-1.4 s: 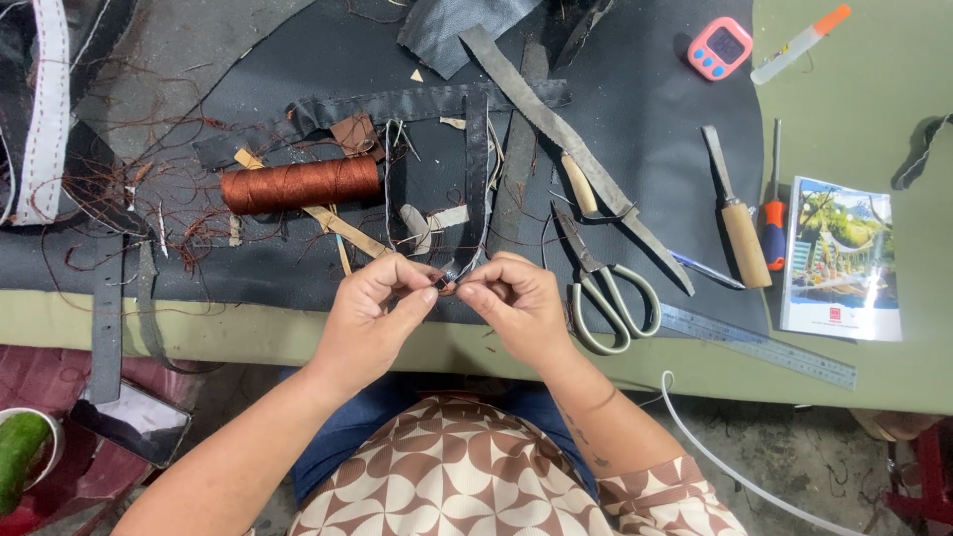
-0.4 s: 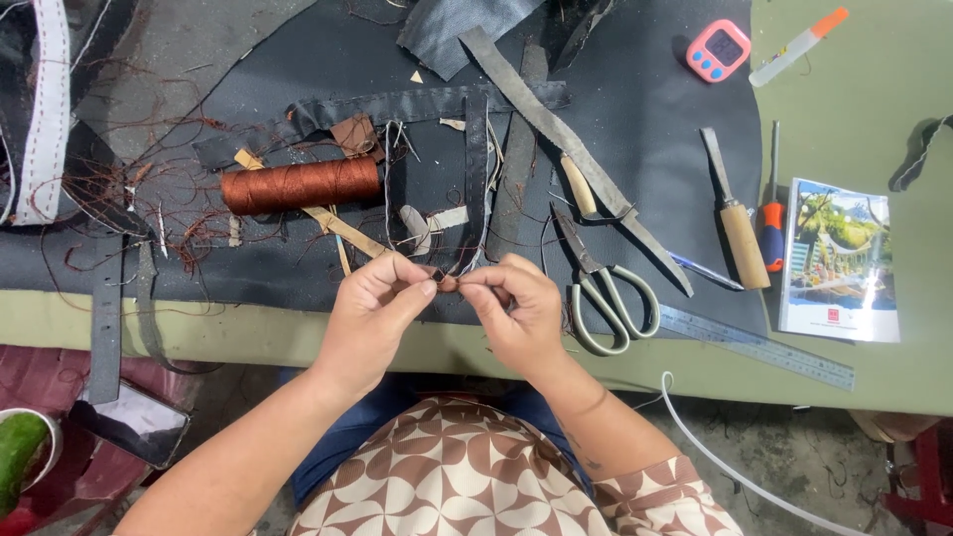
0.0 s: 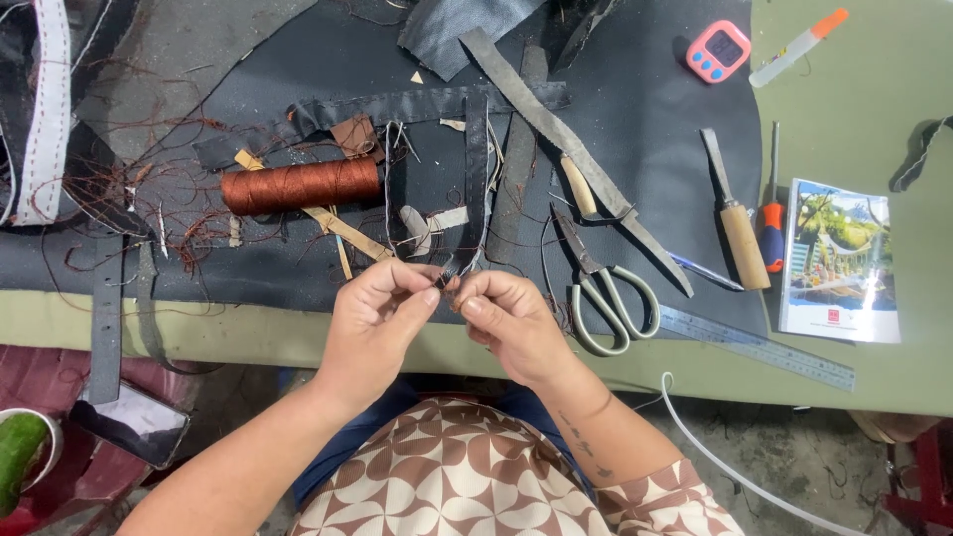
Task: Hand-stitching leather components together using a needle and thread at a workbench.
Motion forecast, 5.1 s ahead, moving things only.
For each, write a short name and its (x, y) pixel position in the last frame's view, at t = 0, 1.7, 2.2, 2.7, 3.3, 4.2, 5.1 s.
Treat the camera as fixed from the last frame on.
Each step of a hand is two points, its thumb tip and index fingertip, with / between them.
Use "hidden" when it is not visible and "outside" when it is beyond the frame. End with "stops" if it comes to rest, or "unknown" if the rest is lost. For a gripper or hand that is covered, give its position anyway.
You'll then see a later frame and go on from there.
small black leather loop with brown stitching thread: (448, 277) hidden hidden (526, 477) (545, 450) (536, 444) (544, 444)

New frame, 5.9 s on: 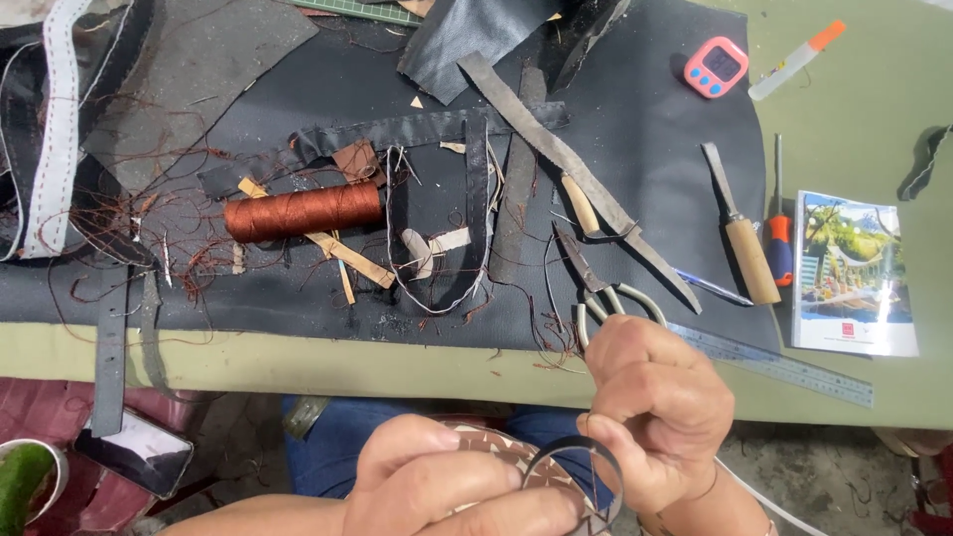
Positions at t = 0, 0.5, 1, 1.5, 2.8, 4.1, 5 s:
small black leather loop with brown stitching thread: (573, 481) (514, 343) (478, 303) (479, 303) (455, 292) (464, 323) (484, 344)
left hand: (540, 470)/(569, 500) (487, 362)/(491, 374) (469, 305)/(471, 316) (460, 293)/(465, 306) (417, 307)/(422, 315) (451, 296)/(455, 304) (470, 329)/(482, 333)
right hand: (594, 417)/(598, 428) (573, 345)/(598, 374) (524, 289)/(552, 320) (504, 268)/(529, 303) (482, 266)/(506, 298) (509, 268)/(508, 272) (468, 279)/(467, 281)

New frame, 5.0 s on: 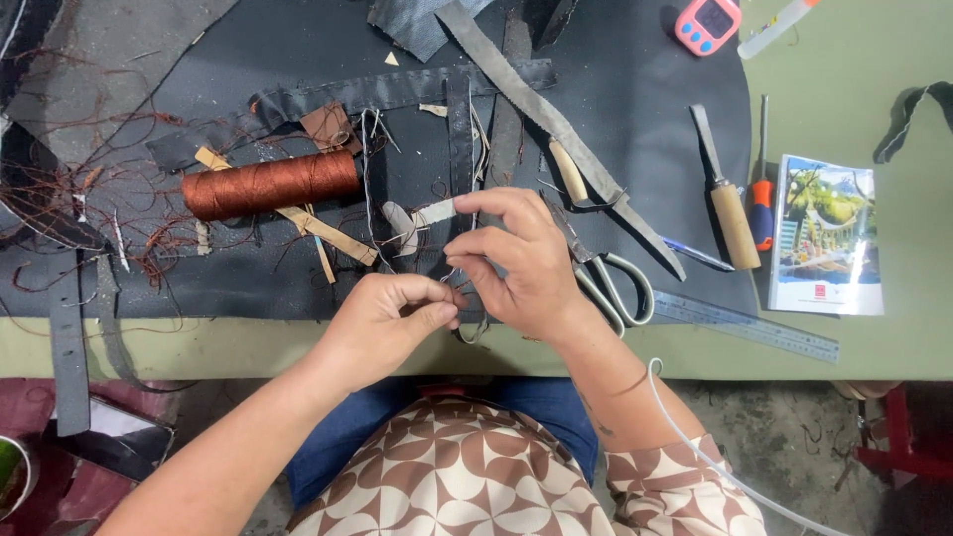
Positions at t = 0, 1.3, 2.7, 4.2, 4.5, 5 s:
small black leather loop with brown stitching thread: (469, 317) (457, 286) (465, 357) (469, 351) (453, 357) (450, 351)
left hand: (454, 302)/(466, 306) (450, 300)/(454, 289) (451, 340)/(451, 349) (441, 315)/(450, 323) stops
right hand: (451, 251)/(450, 253) (463, 331)/(461, 319) (462, 342)/(468, 336) (458, 334)/(466, 329) (468, 315)/(460, 316) (456, 327)/(450, 315)

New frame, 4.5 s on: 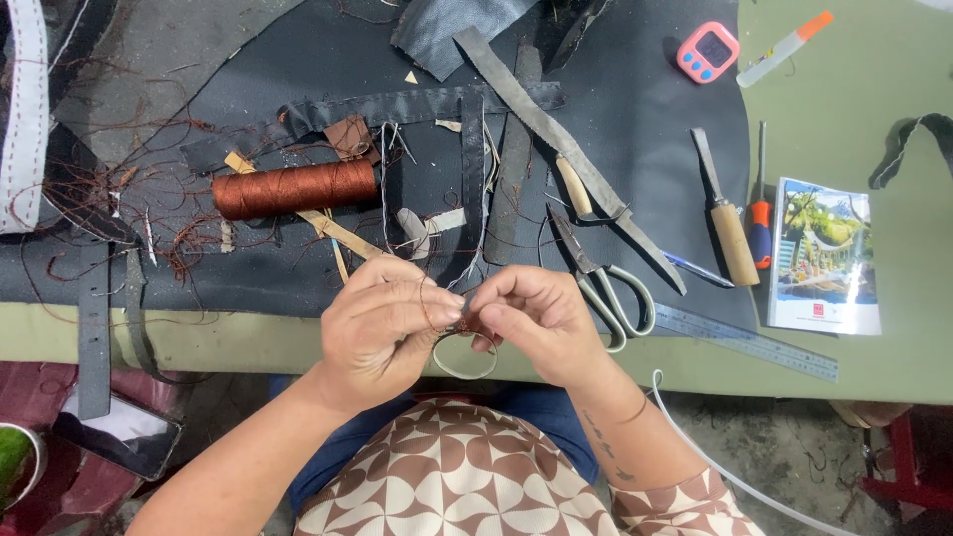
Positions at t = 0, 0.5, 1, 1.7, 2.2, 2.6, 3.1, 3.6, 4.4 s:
small black leather loop with brown stitching thread: (465, 350) (461, 345) (459, 337) (458, 325) (451, 320) (442, 316) stops
left hand: (453, 309)/(462, 319) (453, 312)/(461, 320) (447, 301)/(455, 312) (457, 298)/(455, 300) (441, 282)/(441, 288) (432, 281)/(430, 292) (435, 284)/(434, 291) (426, 283)/(425, 291) (430, 289)/(424, 296)
right hand: (479, 312)/(471, 313) (467, 324)/(461, 313) (467, 314)/(465, 318) (469, 305)/(464, 308) (462, 302)/(460, 300) (483, 301)/(488, 306) (510, 289)/(513, 292) (478, 297)/(479, 309) (570, 297)/(568, 305)

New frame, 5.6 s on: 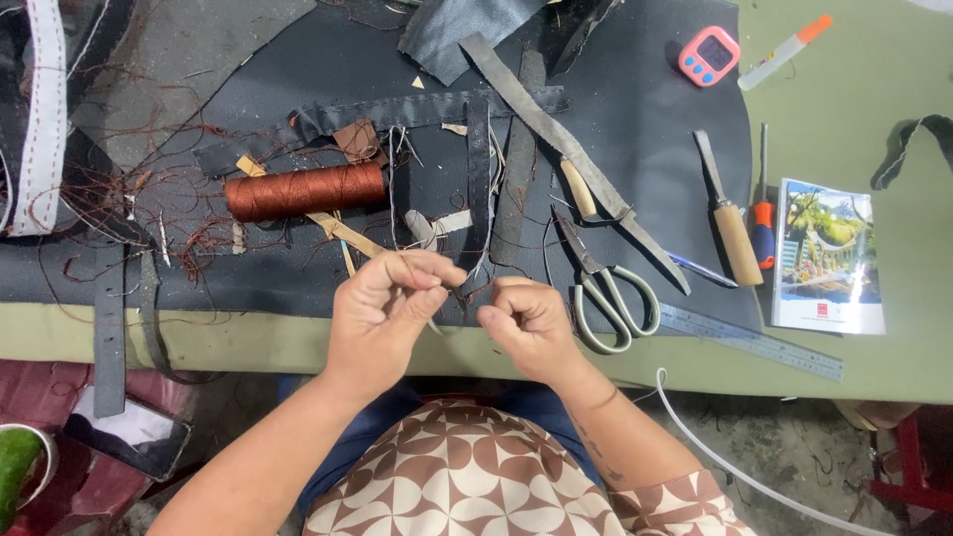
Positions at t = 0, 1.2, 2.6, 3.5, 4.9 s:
small black leather loop with brown stitching thread: (447, 305) (517, 180) (496, 188) (497, 193) (500, 183)
left hand: (441, 286)/(435, 292) (504, 153)/(507, 162) (497, 170)/(502, 173) (498, 165)/(506, 171) (493, 159)/(499, 161)
right hand: (477, 302)/(514, 338) (539, 173)/(555, 208) (536, 164)/(532, 167) (529, 165)/(529, 146) (520, 172)/(516, 175)

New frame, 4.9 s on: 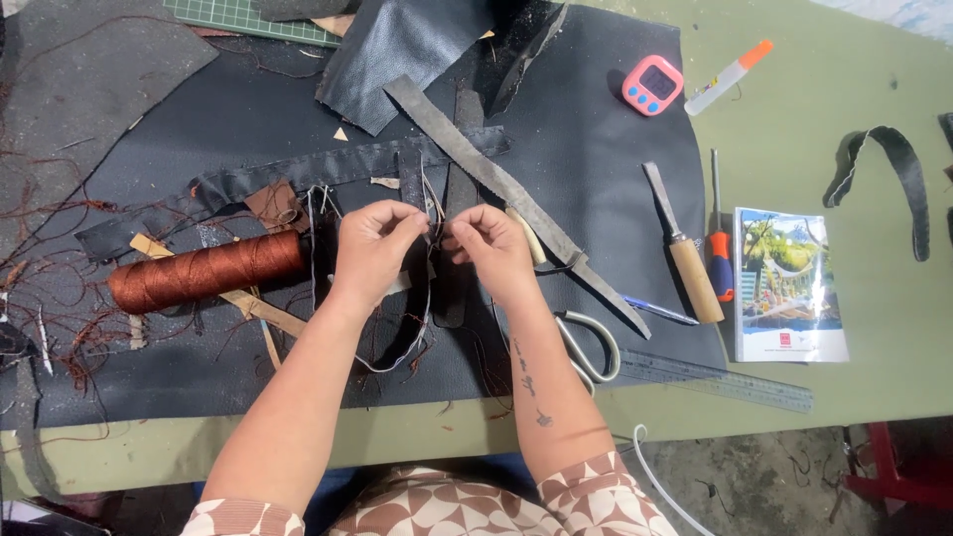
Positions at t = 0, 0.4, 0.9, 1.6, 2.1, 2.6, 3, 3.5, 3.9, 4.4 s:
small black leather loop with brown stitching thread: (432, 243) (436, 242) (434, 234) (441, 230) (440, 231) (436, 238) (443, 244) (451, 237) (447, 240) (457, 229)
left hand: (421, 218)/(429, 219) (426, 218)/(433, 222) (424, 214)/(429, 215) (425, 213)/(430, 215) (426, 214)/(429, 215) (425, 215)/(422, 221) (425, 214)/(419, 216) (440, 234)/(423, 199) (435, 231)/(420, 199) (447, 234)/(445, 223)
right hand: (456, 223)/(453, 227) (445, 229)/(442, 223) (438, 234)/(436, 219) (436, 243)/(432, 227) (438, 237)/(458, 217) (443, 238)/(458, 214) (444, 238)/(456, 211) (446, 234)/(463, 210) (442, 239)/(458, 211) (452, 230)/(470, 203)

